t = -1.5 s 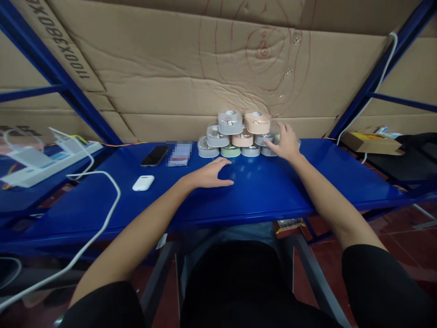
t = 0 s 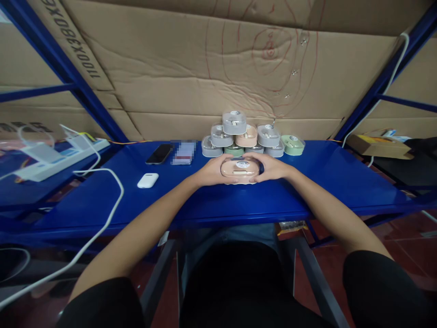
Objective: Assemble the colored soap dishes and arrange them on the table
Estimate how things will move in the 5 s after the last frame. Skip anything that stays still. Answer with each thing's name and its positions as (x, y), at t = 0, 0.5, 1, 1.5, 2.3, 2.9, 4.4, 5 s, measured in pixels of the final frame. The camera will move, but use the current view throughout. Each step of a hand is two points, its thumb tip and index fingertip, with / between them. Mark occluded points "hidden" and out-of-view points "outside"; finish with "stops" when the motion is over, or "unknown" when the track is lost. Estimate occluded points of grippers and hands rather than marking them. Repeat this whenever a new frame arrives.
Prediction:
peach soap dish: (240, 171) (241, 176) (235, 177) (236, 175) (229, 155) (227, 147) (244, 178) (242, 175)
clear lid of peach dish: (240, 167) (244, 165) (257, 163) (257, 163) (257, 163) (250, 164) (247, 164) (242, 170)
cream soap dish base: hidden hidden hidden hidden (236, 181) (236, 181) (236, 181) (248, 189)
left hand: (239, 183)/(236, 158) (239, 187)/(239, 158) (229, 192)/(235, 169) (235, 190)/(238, 163) (229, 167)/(224, 150) (228, 159)/(220, 140) (241, 194)/(244, 160) (235, 192)/(236, 164)
right hand: (250, 183)/(239, 158) (244, 178)/(239, 155) (255, 176)/(253, 158) (239, 189)/(232, 178) (253, 174)/(255, 159) (250, 174)/(245, 158) (243, 176)/(240, 155) (238, 185)/(234, 163)

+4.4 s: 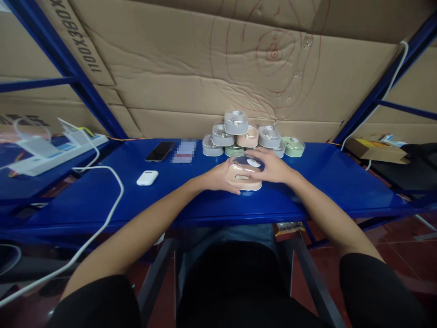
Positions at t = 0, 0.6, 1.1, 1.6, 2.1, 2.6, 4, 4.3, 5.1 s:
peach soap dish: (244, 178) (241, 175) (243, 175) (243, 173) (275, 131) (318, 143) (311, 147) stops
clear lid of peach dish: (248, 164) (242, 170) (243, 171) (244, 170) (279, 128) (319, 140) (311, 143) stops
gray soap dish: (270, 138) (270, 138) (270, 138) (270, 138) (270, 138) (270, 138) (270, 138) (269, 136) (246, 162)
clear lid of gray dish: (270, 133) (270, 133) (270, 133) (270, 133) (270, 133) (270, 133) (270, 133) (269, 132) (246, 155)
left hand: (241, 194)/(244, 160) (235, 192)/(236, 164) (240, 189)/(242, 163) (237, 188)/(238, 164) (235, 169)/(232, 156) (236, 170)/(233, 162) (237, 172)/(233, 164) (236, 172)/(233, 164) (235, 171)/(233, 153)
right hand: (244, 176)/(241, 155) (238, 185)/(234, 163) (242, 186)/(233, 163) (247, 191)/(235, 160) (271, 147)/(277, 117) (309, 145)/(324, 140) (257, 146)/(269, 127) (262, 143)/(270, 129) (256, 171)/(245, 151)

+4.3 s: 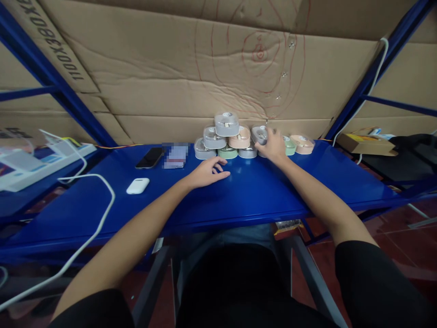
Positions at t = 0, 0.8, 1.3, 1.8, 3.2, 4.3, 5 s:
gray soap dish: (260, 137) (235, 165) (235, 173) (230, 175) (217, 162) (231, 175) (237, 176)
clear lid of gray dish: (260, 132) (235, 158) (235, 168) (247, 161) (251, 162) (254, 152) (249, 153)
left hand: (230, 174)/(227, 166) (228, 173)/(226, 155) (234, 188)/(230, 160) (227, 190)/(226, 170) (217, 170)/(209, 169) (229, 188)/(230, 166) (233, 191)/(235, 167)
right hand: (255, 143)/(262, 129) (249, 172)/(237, 153) (236, 186)/(229, 161) (242, 171)/(241, 155) (248, 172)/(245, 159) (249, 162)/(249, 147) (245, 167)/(243, 146)

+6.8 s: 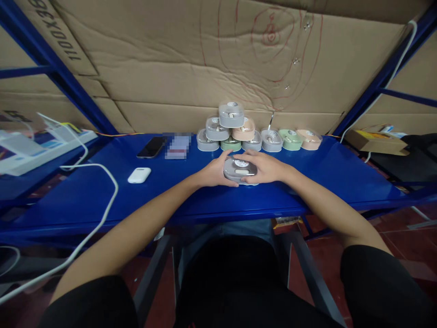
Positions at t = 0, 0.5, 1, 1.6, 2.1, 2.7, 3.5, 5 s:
gray soap dish: (240, 170) (238, 155) (289, 106) (303, 128) stops
clear lid of gray dish: (241, 165) (239, 150) (292, 101) (303, 125) stops
gray soap dish: (272, 141) (272, 141) (272, 141) (272, 141) (273, 138) (283, 163) (244, 170) (240, 163)
clear lid of gray dish: (272, 137) (272, 137) (272, 137) (272, 137) (271, 134) (280, 158) (244, 166) hidden
left hand: (239, 188)/(239, 150) (235, 168)/(225, 141) (230, 158)/(222, 140) (230, 161)/(225, 146) (231, 163)/(227, 149) (231, 165)/(229, 149) (238, 189)/(237, 151) (233, 178)/(232, 151)
right hand: (241, 181)/(230, 158) (240, 172)/(235, 140) (279, 124)/(299, 96) (296, 131)/(310, 124) (261, 143)/(266, 132) (261, 161)/(271, 148) (236, 182)/(236, 156) (247, 161)/(237, 158)

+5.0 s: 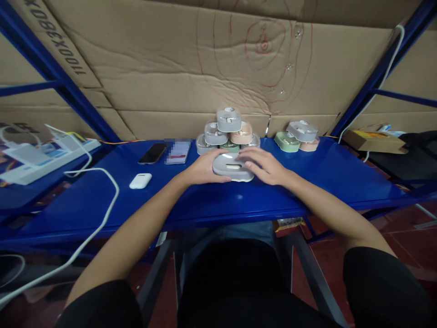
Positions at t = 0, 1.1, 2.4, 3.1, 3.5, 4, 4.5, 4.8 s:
gray soap dish: (232, 166) (227, 149) (235, 178) (244, 177) (242, 175) stops
clear lid of gray dish: hidden (260, 157) (267, 144) (250, 162) (243, 170) (240, 170) stops
left hand: (231, 181)/(230, 154) (228, 163)/(219, 141) (227, 193)/(234, 167) (241, 196)/(239, 157) (240, 195)/(234, 154) (239, 191)/(236, 163) stops
right hand: (244, 164)/(235, 161) (257, 147)/(247, 139) (256, 154)/(261, 137) (248, 176)/(239, 154) (241, 186)/(230, 163) stops

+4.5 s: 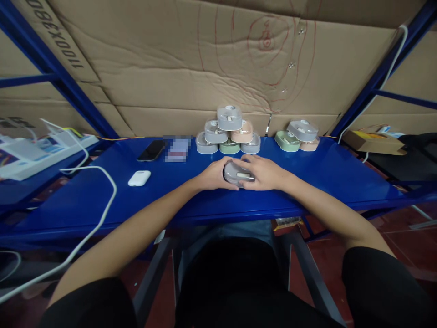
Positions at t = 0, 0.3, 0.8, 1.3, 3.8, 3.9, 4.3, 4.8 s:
gray soap dish: (239, 174) (239, 174) (255, 166) (272, 147) (271, 141) stops
clear lid of gray dish: (240, 170) (240, 171) (255, 162) (273, 143) (271, 136) stops
gray soap dish with clear lid: (229, 118) (229, 118) (229, 118) (229, 118) hidden (228, 106) (243, 171) (235, 174)
left hand: (239, 190)/(237, 163) (240, 190)/(237, 165) (238, 179)/(235, 160) (235, 177)/(235, 165) unknown
right hand: (239, 185)/(230, 161) (239, 185)/(230, 162) (255, 180)/(252, 154) (264, 156)/(278, 144) unknown

